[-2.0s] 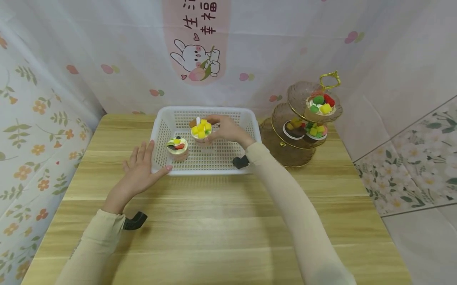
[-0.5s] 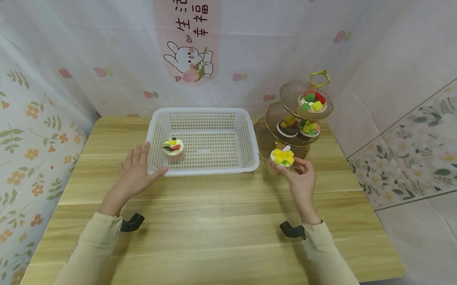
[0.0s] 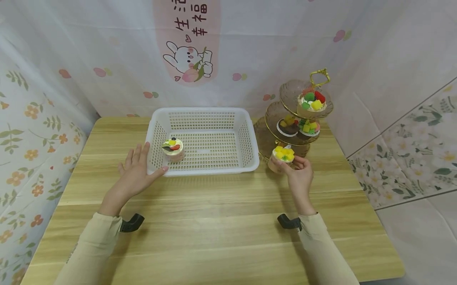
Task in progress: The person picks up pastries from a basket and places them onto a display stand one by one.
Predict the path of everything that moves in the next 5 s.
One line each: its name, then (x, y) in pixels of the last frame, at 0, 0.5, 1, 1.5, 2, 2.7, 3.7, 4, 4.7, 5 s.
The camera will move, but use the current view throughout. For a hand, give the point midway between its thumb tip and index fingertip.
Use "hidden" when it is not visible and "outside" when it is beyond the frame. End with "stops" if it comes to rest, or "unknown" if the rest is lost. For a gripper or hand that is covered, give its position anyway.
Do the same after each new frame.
cupcake with yellow fruit cubes: (282, 158) (283, 153) (283, 151) (283, 150) stops
right hand: (289, 159) (290, 154) (290, 153) (290, 150) (290, 149) (291, 153) (254, 147) (195, 137) (176, 147) (178, 147)

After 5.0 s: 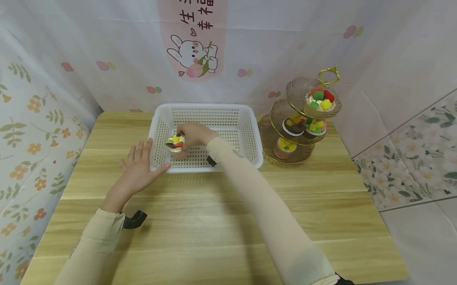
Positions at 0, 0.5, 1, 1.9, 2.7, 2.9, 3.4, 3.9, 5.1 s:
white cream cupcake with red, yellow and dark toppings: (176, 145) (195, 124) (280, 149) (316, 158) (309, 155) (307, 153) (308, 151) stops
right hand: (181, 144) (202, 122) (292, 149) (325, 159) (319, 155) (317, 153) (317, 151) stops

